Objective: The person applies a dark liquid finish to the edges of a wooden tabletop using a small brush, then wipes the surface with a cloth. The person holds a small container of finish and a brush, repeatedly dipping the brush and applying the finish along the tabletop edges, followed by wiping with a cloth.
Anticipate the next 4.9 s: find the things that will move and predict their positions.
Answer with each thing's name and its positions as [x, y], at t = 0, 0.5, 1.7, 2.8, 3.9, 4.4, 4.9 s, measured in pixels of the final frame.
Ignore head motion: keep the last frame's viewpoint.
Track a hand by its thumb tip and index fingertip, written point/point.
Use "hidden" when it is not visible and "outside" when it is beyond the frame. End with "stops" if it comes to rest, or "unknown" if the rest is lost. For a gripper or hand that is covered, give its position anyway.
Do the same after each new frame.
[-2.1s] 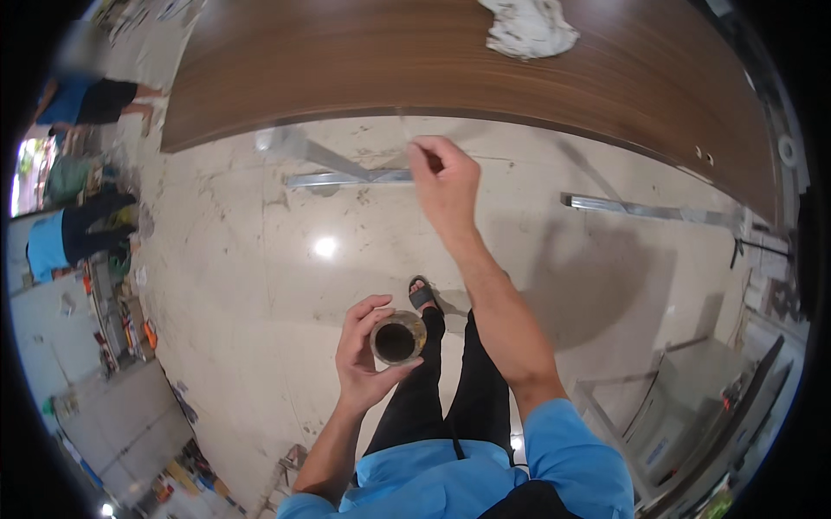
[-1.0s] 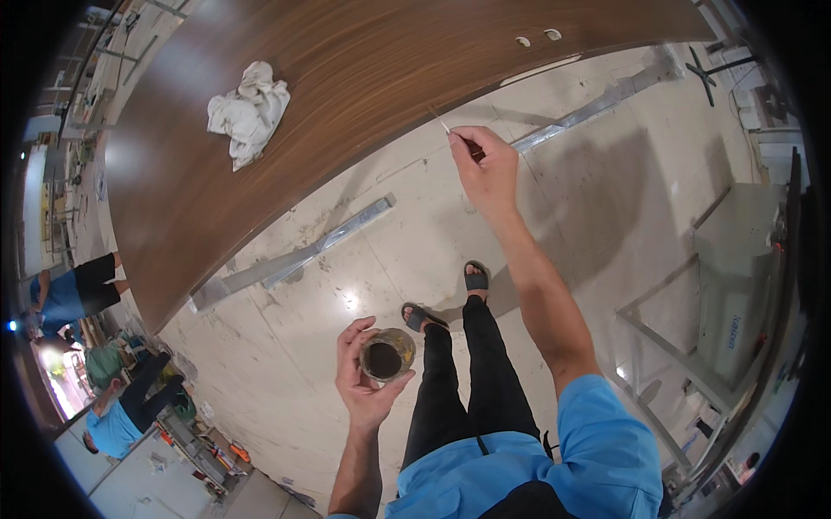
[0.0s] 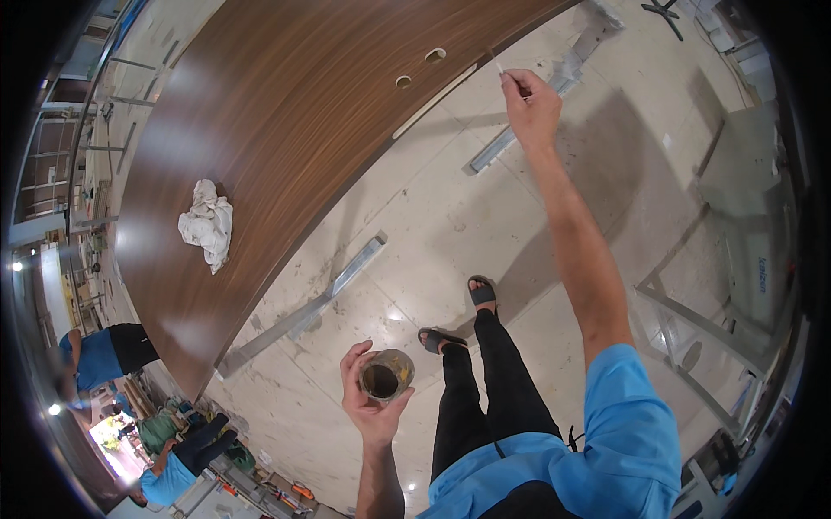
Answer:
small jar of dark finish: [386, 375] [396, 371] [410, 364] [354, 420] [327, 438] [322, 432] [354, 397]
small thin brush: [501, 71] [505, 72] [504, 76] [302, 269] [242, 313] [262, 209] [626, 16]
stained white cloth: [206, 224] [206, 224] [206, 224] [206, 224] [206, 224] [245, 243] [608, 33]
left hand: [417, 389]/[373, 351] [427, 385]/[383, 347] [442, 379]/[401, 342] [381, 427]/[337, 404] [348, 444]/[311, 426] [341, 440]/[308, 416] [384, 408]/[342, 377]
right hand: [500, 81]/[500, 77] [512, 77]/[513, 74] [508, 77]/[506, 73] [309, 271]/[308, 267] [244, 311]/[244, 307] [267, 219]/[266, 212] [616, 19]/[619, 21]

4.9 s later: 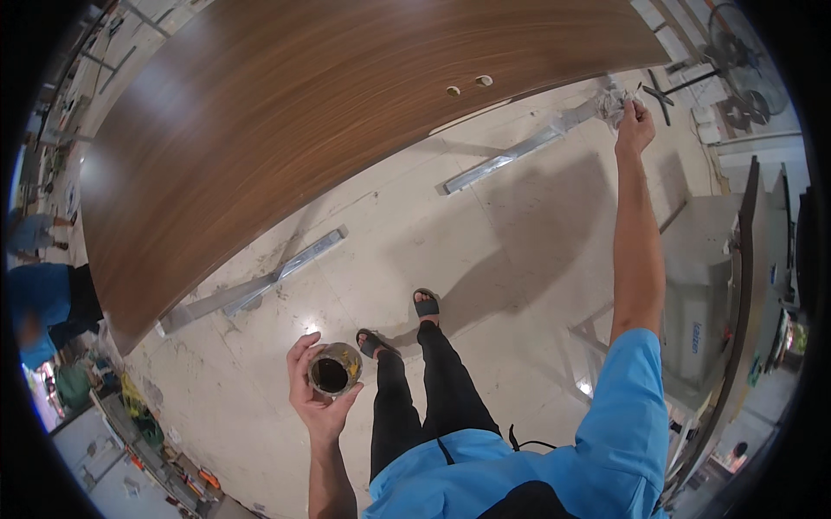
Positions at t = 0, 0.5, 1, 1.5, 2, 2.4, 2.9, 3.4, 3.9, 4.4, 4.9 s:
small jar of dark finish: [334, 370] [336, 380] [251, 458] [244, 441] [269, 402] [245, 442] [231, 472] [228, 414] [205, 409] [178, 444] [138, 428]
small thin brush: [635, 97] [571, 74] hidden hidden hidden hidden hidden hidden hidden [144, 316] [134, 233]
stained white cloth: [614, 106] [565, 89] [182, 379] [454, 248] [546, 76] [307, 178] [262, 330] [524, 68] [334, 134] [146, 307] [136, 246]
left hand: [365, 384]/[323, 347] [367, 392]/[322, 358] [270, 463]/[232, 439] [260, 447]/[230, 420] [297, 417]/[257, 380] [271, 453]/[228, 421] [256, 481]/[212, 455] [257, 428]/[214, 389] [233, 420]/[183, 389] [193, 449]/[165, 433] [150, 433]/[129, 420]
right hand: [626, 98]/[627, 100] [569, 77]/[571, 71] [200, 390]/[201, 387] [460, 233]/[456, 227] [537, 83]/[539, 80] [288, 241]/[291, 230] [271, 325]/[264, 322] [521, 72]/[524, 68] [333, 164]/[331, 162] [148, 317]/[149, 313] [133, 237]/[136, 231]

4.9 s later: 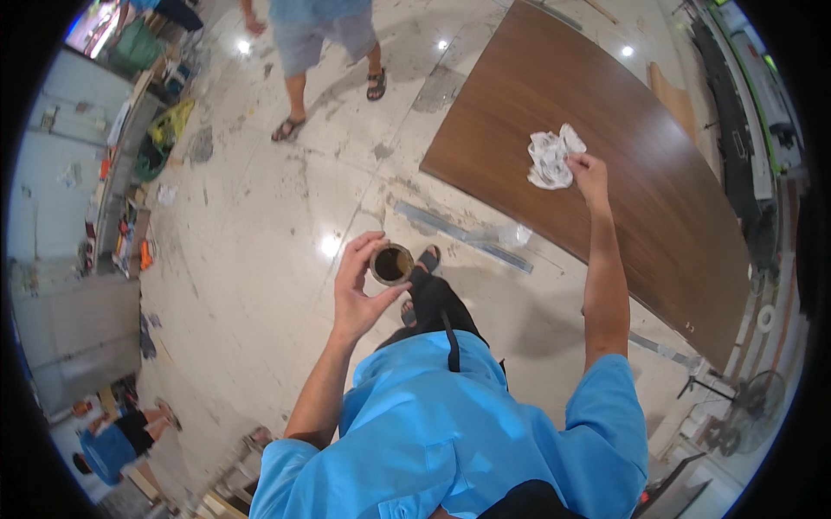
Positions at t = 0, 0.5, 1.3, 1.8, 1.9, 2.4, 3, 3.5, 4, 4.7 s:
small jar of dark finish: [392, 263] [442, 120] [453, 48] [395, 62] [389, 63] [404, 66] [387, 89] [391, 105] [375, 75] [374, 66]
small thin brush: [567, 154] [576, 118] [458, 46] [389, 78] [379, 79] [386, 77] [370, 100] [370, 132] [420, 182] [423, 173]
left hand: [408, 288]/[389, 241] [446, 147]/[446, 100] [440, 63]/[468, 39] [378, 73]/[414, 57] [370, 72]/[408, 58] [385, 69]/[420, 69] [372, 88]/[403, 93] [375, 104]/[404, 109] [360, 74]/[387, 79] [358, 67]/[386, 72]
right hand: [566, 156]/[566, 154] [576, 124]/[576, 120] [459, 55]/[463, 49] [382, 85]/[386, 86] [371, 86]/[375, 86] [378, 79]/[383, 78] [362, 104]/[364, 103] [371, 132]/[375, 133] [411, 182]/[415, 186] [420, 172]/[424, 175]

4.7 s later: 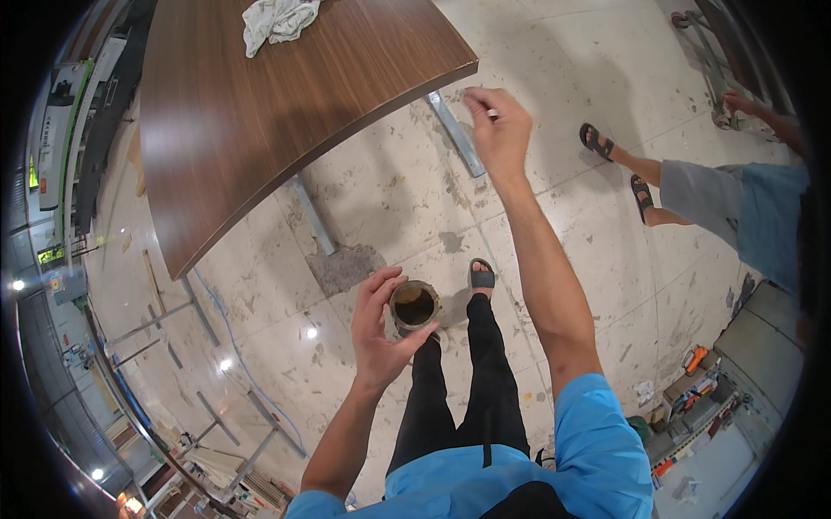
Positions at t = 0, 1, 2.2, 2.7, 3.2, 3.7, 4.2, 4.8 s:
small jar of dark finish: [414, 305] [387, 340] [329, 364] [331, 363] [355, 348] [356, 357] [318, 375] [330, 376]
small thin brush: [467, 96] [389, 142] [292, 192] [380, 146] [480, 95] [364, 147] [318, 170] [401, 128]
left hand: [435, 324]/[405, 280] [409, 356]/[374, 315] [352, 376]/[316, 345] [354, 375]/[317, 341] [383, 365]/[344, 324] [383, 373]/[342, 333] [342, 387]/[305, 356] [355, 389]/[315, 354]
right hand: [471, 100]/[469, 93] [393, 149]/[390, 144] [307, 198]/[305, 192] [388, 145]/[387, 136] [488, 98]/[488, 92] [371, 150]/[371, 144] [331, 180]/[332, 175] [391, 145]/[391, 141]

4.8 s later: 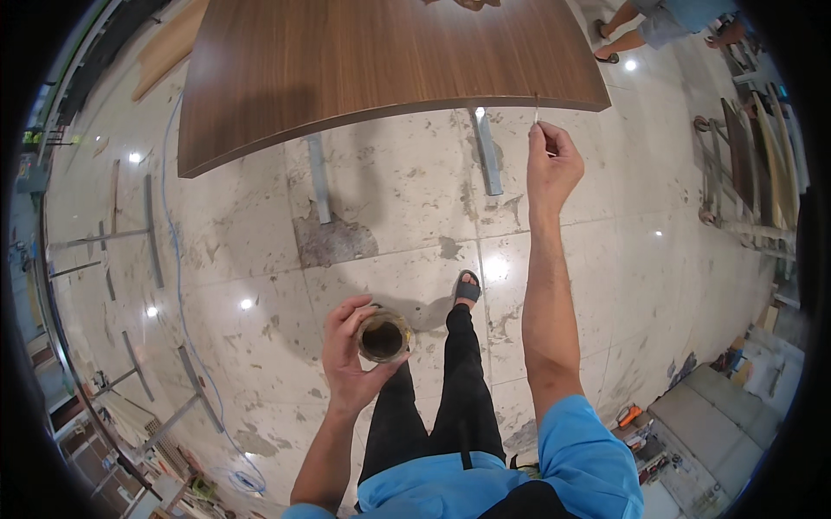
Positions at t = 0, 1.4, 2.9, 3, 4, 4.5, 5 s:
small jar of dark finish: [384, 337] [324, 350] [280, 360] [281, 359] [395, 313] [422, 307] [307, 335]
small thin brush: [536, 117] [360, 133] [396, 125] [410, 122] [592, 123] [607, 128] [373, 131]
left hand: [411, 357]/[371, 307] [351, 363]/[311, 324] [305, 376]/[268, 336] [307, 375]/[271, 335] [420, 344]/[387, 280] [446, 336]/[420, 272] [337, 354]/[300, 307]
right hand: [522, 125]/[519, 123] [357, 136]/[359, 130] [377, 132]/[375, 132] [398, 132]/[396, 131] [599, 125]/[597, 124] [598, 132]/[596, 128] [370, 141]/[371, 137]

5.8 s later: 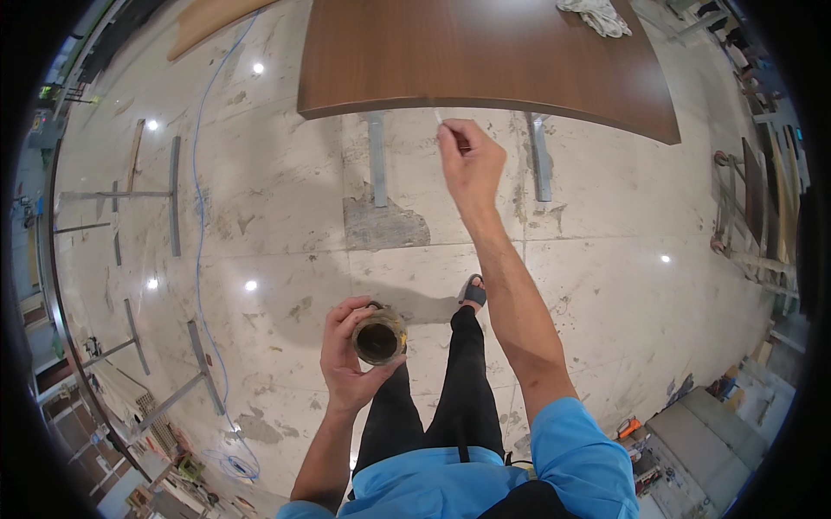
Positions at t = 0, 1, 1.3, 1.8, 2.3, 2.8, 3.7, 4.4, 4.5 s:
small jar of dark finish: [379, 337] [319, 350] [314, 347] [363, 334] [484, 304] [387, 368] [459, 357] [273, 408] [265, 406]
small thin brush: [438, 117] [408, 123] [486, 120] outside [681, 146] [678, 143] [672, 139] hidden hidden
stained white cloth: [595, 14] [595, 14] [595, 14] [592, 7] [676, 133] [304, 149] [668, 130] [241, 350] [243, 354]
left hand: [405, 360]/[369, 310] [344, 368]/[307, 327] [341, 362]/[302, 323] [394, 348]/[350, 308] [501, 329]/[480, 274] [426, 387]/[378, 333] [487, 382]/[452, 326] [315, 423]/[266, 379] [296, 424]/[248, 380]
right hand: [457, 128]/[457, 124] [412, 128]/[405, 129] [485, 130]/[479, 126] [574, 3]/[576, 0] [680, 140]/[683, 136] [365, 186]/[357, 176] [670, 140]/[670, 133] [249, 345]/[249, 342] [255, 356]/[251, 352]

